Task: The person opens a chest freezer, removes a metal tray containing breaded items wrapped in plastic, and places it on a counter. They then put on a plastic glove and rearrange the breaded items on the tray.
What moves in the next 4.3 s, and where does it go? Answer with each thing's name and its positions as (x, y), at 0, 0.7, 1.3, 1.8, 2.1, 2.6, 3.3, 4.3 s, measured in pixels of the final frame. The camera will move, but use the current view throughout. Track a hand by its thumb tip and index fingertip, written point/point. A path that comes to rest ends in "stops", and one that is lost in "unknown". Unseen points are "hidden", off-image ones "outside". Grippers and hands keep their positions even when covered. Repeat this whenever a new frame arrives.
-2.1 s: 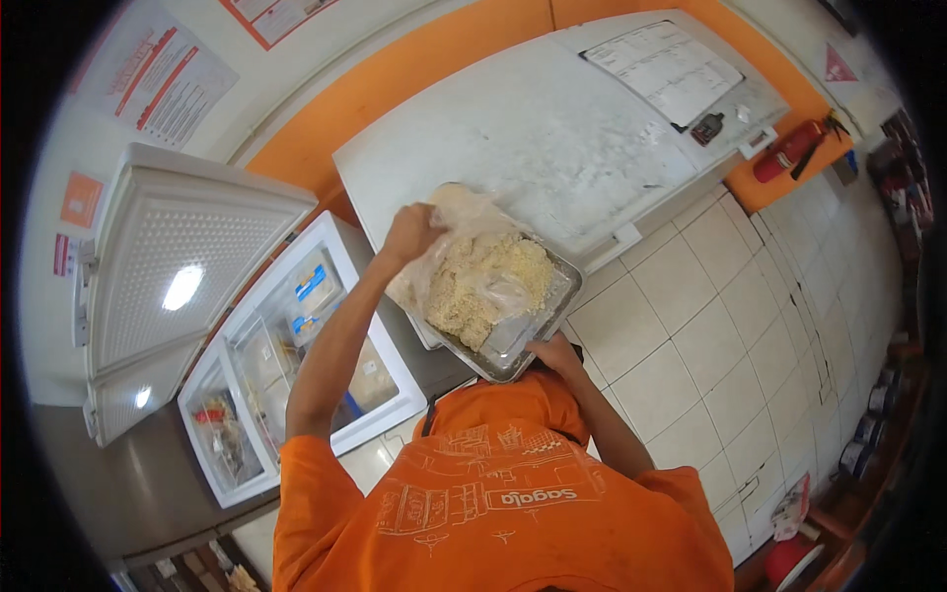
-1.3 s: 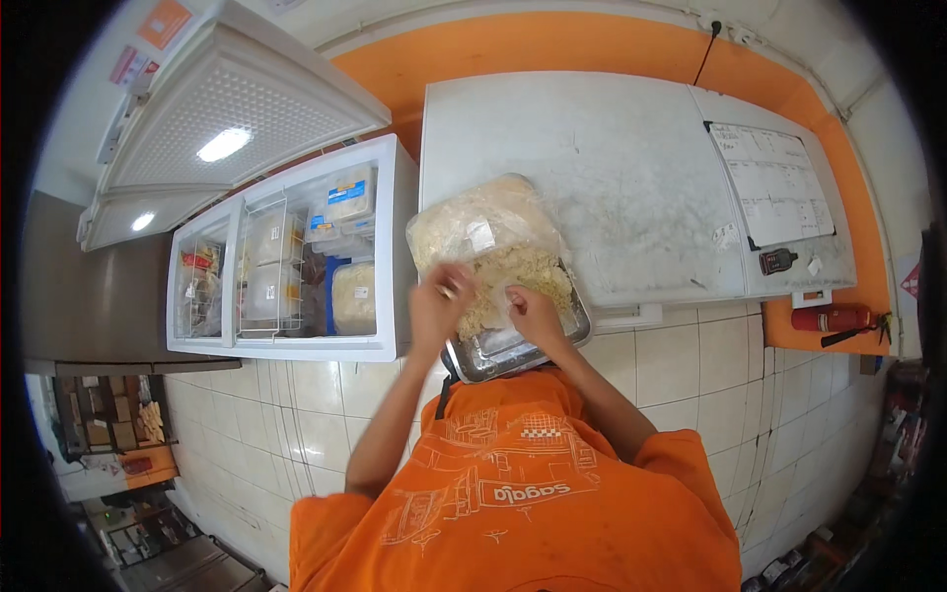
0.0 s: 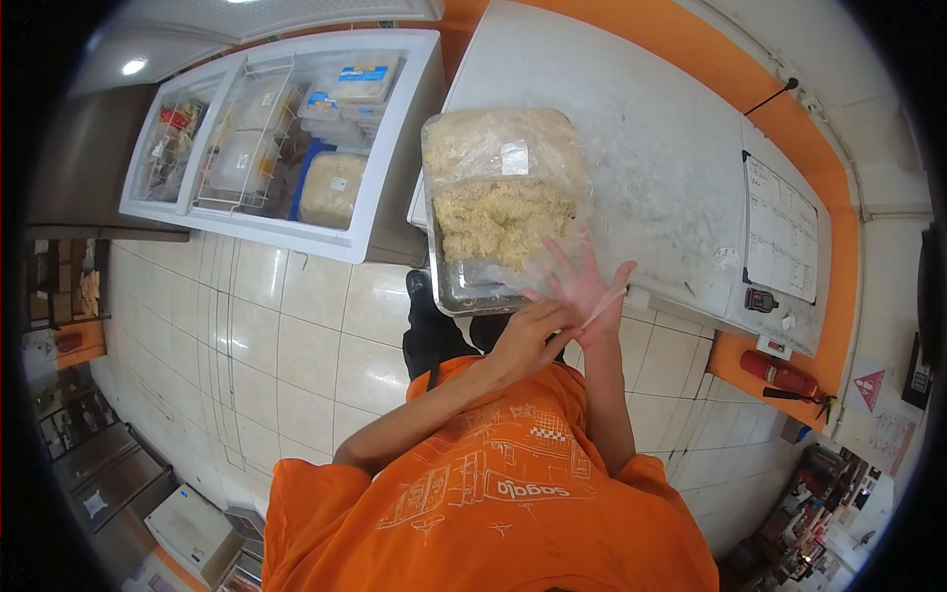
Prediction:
breaded cutlet: (545, 241) (531, 251) (479, 264) (476, 279) stops
breaded cutlet: hidden hidden (549, 236) (549, 236) (549, 236) (549, 236) (549, 236) (532, 254)
left hand: (573, 334)/(573, 326) (517, 328)/(516, 312) (418, 307)/(416, 301) (430, 307)/(431, 304) (445, 304)/(446, 302) (449, 304)/(451, 304) (449, 304)/(450, 304) (439, 305)/(448, 306)
right hand: (637, 262)/(581, 232) (523, 228)/(526, 214) (488, 270)/(489, 258) (490, 271)/(483, 260) (473, 252)/(468, 240) (471, 259)/(469, 241) (472, 270)/(462, 249) (538, 261)/(557, 229)

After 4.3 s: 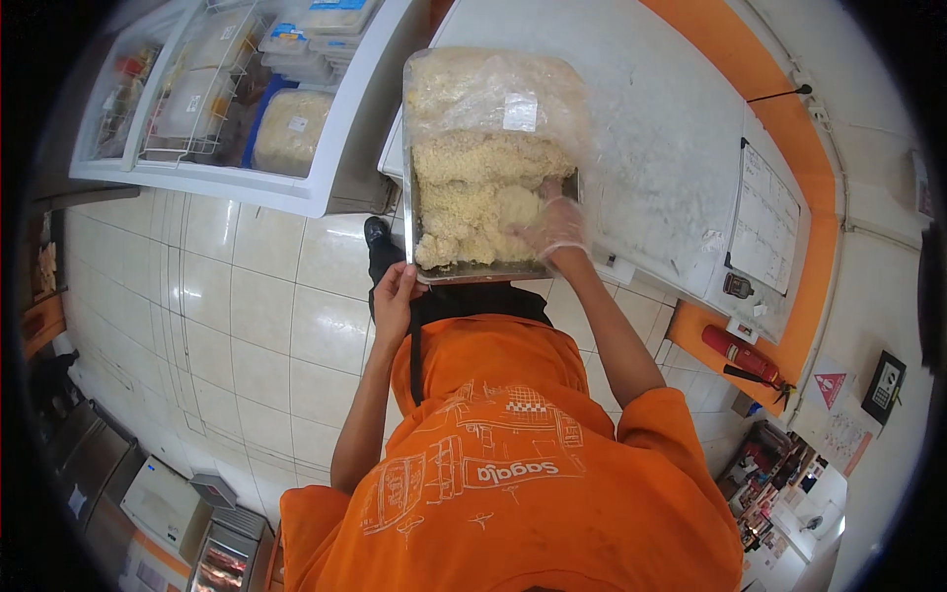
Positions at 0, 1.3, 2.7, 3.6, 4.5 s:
breaded cutlet: (518, 215) (525, 235) (523, 237) (530, 241) (530, 241)
breaded cutlet: hidden hidden hidden (511, 150) (445, 245)
right hand: (523, 223)/(547, 189) (530, 157)/(547, 149) (530, 266)/(522, 234) (528, 143)/(544, 116) (444, 286)/(447, 260)

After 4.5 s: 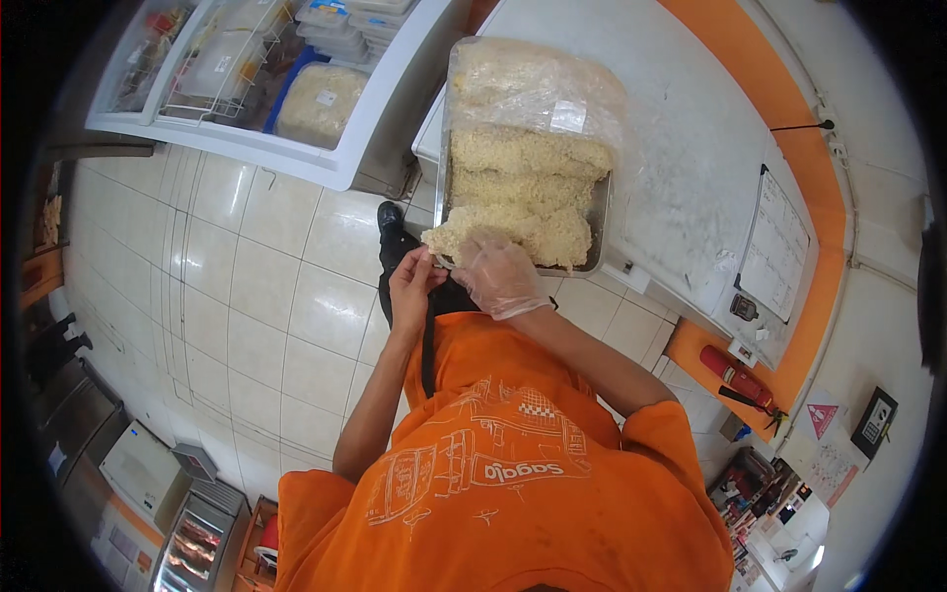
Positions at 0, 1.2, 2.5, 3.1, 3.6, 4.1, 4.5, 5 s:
breaded cutlet: hidden (552, 154) (546, 158) (498, 197) (471, 237) (482, 237) stops
left hand: (427, 252)/(435, 249) (448, 242)/(437, 248) (445, 244)/(436, 249) (444, 247)/(437, 251) (451, 255)/(436, 247) (445, 251)/(436, 247) (366, 193)/(378, 193) (360, 133)/(336, 118)
right hand: (466, 274)/(471, 249) (579, 156)/(591, 160) (558, 177)/(569, 152) (529, 217)/(521, 175) (488, 268)/(486, 213) (543, 168)/(562, 141) (551, 167)/(571, 142) (572, 158)/(576, 158)

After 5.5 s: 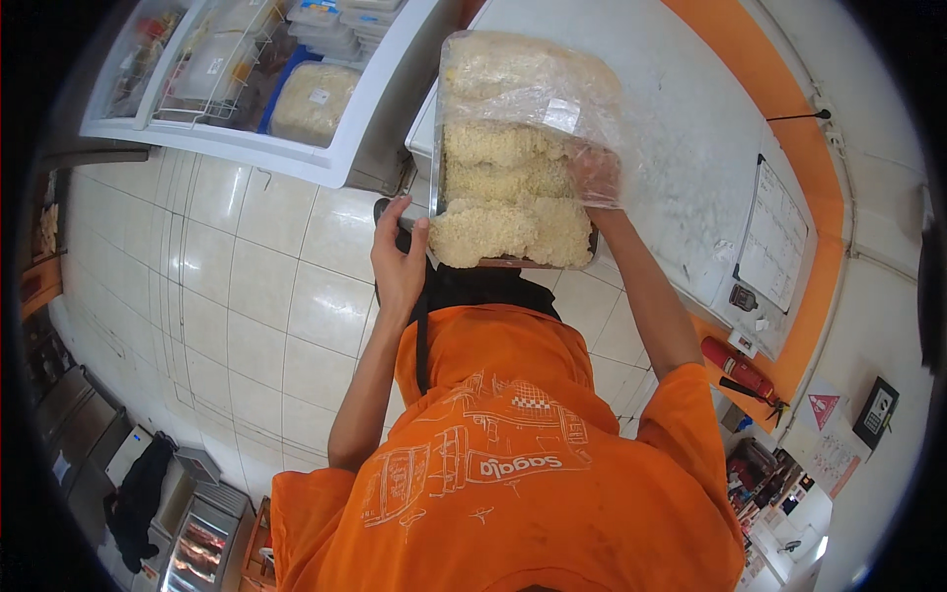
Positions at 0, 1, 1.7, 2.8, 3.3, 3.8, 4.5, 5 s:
breaded cutlet: (562, 151) (552, 219) (555, 236) stops
breaded cutlet: (493, 144) (493, 144) (493, 144) (480, 153) (474, 225) (477, 229) stops
breaded cutlet: hidden hidden hidden hidden (488, 146) (487, 145) (488, 139) (485, 171)
left hand: (422, 219)/(407, 200) (453, 237)/(435, 211) (444, 236)/(440, 222) (436, 234)/(433, 221) (448, 233)/(438, 217) stops
right hand: (570, 158)/(578, 146) (571, 245)/(582, 225) (557, 232)/(552, 214) (525, 166)/(524, 149) (486, 269)/(484, 254) (502, 161)/(498, 143) (511, 142)/(512, 143) (490, 187)/(496, 178)

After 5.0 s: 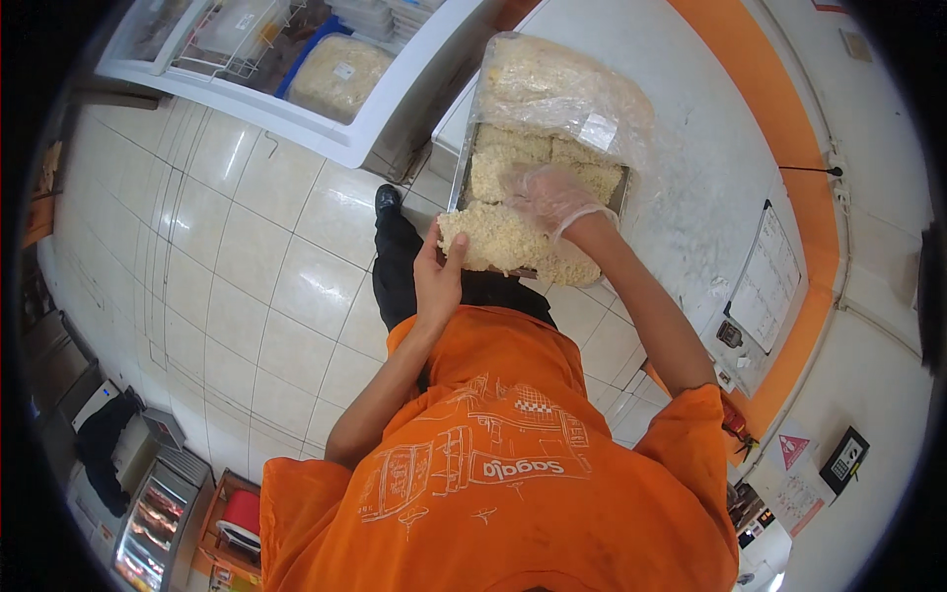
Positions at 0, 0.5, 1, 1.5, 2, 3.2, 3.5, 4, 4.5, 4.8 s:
right hand: (510, 193)/(516, 185) (581, 192)/(577, 176) (581, 180)/(577, 158) (586, 204)/(587, 187) (577, 172)/(589, 183) (573, 164)/(569, 143) (580, 168)/(578, 143) (598, 194)/(599, 172) (574, 183)/(581, 173) (590, 162)/(602, 160)

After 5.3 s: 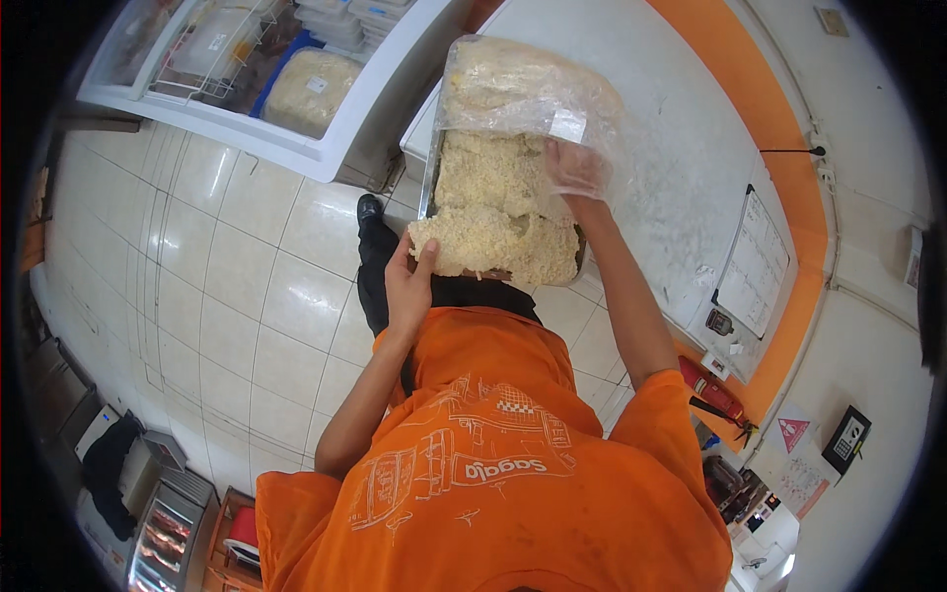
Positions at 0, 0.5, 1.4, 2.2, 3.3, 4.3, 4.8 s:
breaded cutlet: hidden (529, 136) (519, 152) (499, 150) (487, 146) stops
right hand: (546, 141)/(556, 153) (541, 113)/(556, 98) (531, 166)/(546, 152) (528, 151)/(538, 135) (507, 96)/(512, 67) (525, 142)/(521, 124) (511, 112)/(512, 106)

